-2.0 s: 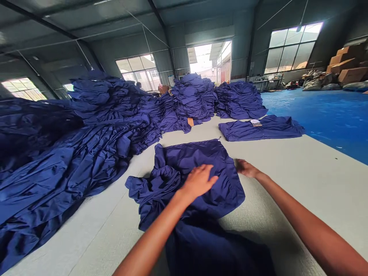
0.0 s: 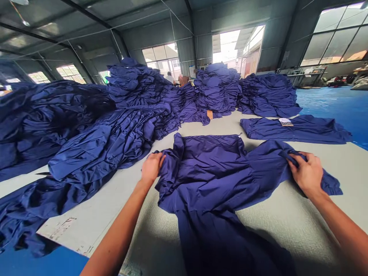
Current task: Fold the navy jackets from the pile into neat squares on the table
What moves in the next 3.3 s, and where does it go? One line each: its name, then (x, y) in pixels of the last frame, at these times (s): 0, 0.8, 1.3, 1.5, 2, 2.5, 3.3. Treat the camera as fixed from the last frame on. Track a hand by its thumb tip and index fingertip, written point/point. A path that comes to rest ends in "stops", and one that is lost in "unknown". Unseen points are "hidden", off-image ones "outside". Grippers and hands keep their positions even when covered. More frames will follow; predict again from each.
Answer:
navy jacket: (216, 188) (225, 197) (222, 195) (222, 192) (217, 190) (213, 193) (209, 187)
left hand: (162, 160)/(163, 159) (195, 198)/(193, 185) unknown
right hand: (288, 161)/(289, 157) (266, 202)/(265, 187) (259, 162)/(259, 156) (259, 157)/(260, 153) (241, 143)/(245, 140) (234, 142)/(237, 138) (227, 138)/(230, 135)

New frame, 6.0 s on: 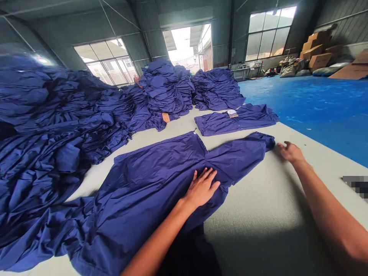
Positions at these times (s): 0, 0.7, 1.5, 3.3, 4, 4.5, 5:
left hand: (219, 184)/(218, 172) (226, 177)/(221, 165) (225, 164)/(222, 159) (140, 172)/(141, 172) (211, 147)/(208, 150) (209, 150)/(208, 151) (199, 174)/(199, 164)
right hand: (280, 143)/(286, 140) (260, 136)/(261, 135) (260, 126)/(262, 121) (225, 178)/(226, 169) (234, 176)/(231, 176) (239, 180)/(234, 182) (204, 172)/(206, 160)

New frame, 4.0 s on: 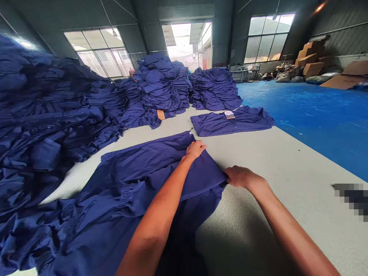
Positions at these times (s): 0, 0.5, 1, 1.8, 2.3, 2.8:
navy jacket: (158, 195) (157, 200) (156, 201) (160, 210) (160, 210) (147, 221)
left hand: (206, 149)/(204, 152) (205, 152)/(203, 153) (193, 177)/(194, 166) (144, 201)/(146, 188) (151, 204)/(153, 188) (50, 227)/(60, 212)
right hand: (229, 181)/(226, 181) (235, 186)/(229, 186) (198, 175)/(201, 163) (195, 180)/(196, 169) (190, 176)/(193, 165) (182, 180)/(183, 165)

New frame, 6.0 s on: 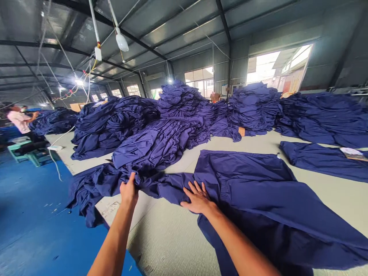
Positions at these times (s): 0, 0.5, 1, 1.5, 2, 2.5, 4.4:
navy jacket: (256, 203) (259, 216) (255, 213) (251, 211) stops
right hand: (180, 200)/(184, 186) (214, 154)/(205, 153) (270, 160)/(272, 161) (282, 172)/(284, 166) (290, 184)/(292, 183) (280, 183)/(290, 189) unknown

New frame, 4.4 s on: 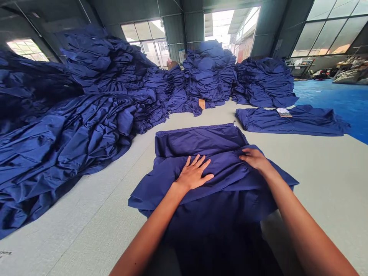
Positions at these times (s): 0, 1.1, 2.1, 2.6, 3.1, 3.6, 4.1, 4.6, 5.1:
navy jacket: (213, 188) (220, 189) (206, 193) (207, 193) (210, 191) (208, 189) (209, 189) (213, 190) (216, 192)
left hand: (213, 174)/(211, 160) (142, 221)/(148, 197) (124, 229)/(130, 221) (119, 208)/(130, 203) (156, 159)/(156, 166) (154, 159)/(151, 164) (170, 178)/(172, 169) (171, 172)/(172, 163) (156, 178)/(159, 170)

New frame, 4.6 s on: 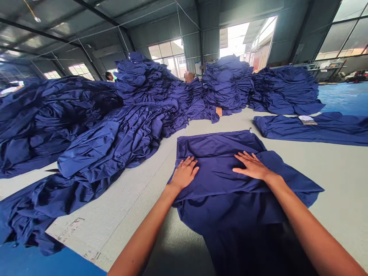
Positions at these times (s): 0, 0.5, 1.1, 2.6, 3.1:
navy jacket: (233, 190) (237, 192) (231, 193) (242, 199) (235, 198)
left hand: (197, 169)/(196, 163) (186, 173)/(187, 167) (221, 248)/(233, 229) (169, 209)/(170, 195) (165, 194)/(173, 190)
right hand: (234, 171)/(236, 157) (240, 165)/(240, 154) (256, 186)/(250, 172) (199, 181)/(195, 178) (236, 160)/(237, 159)

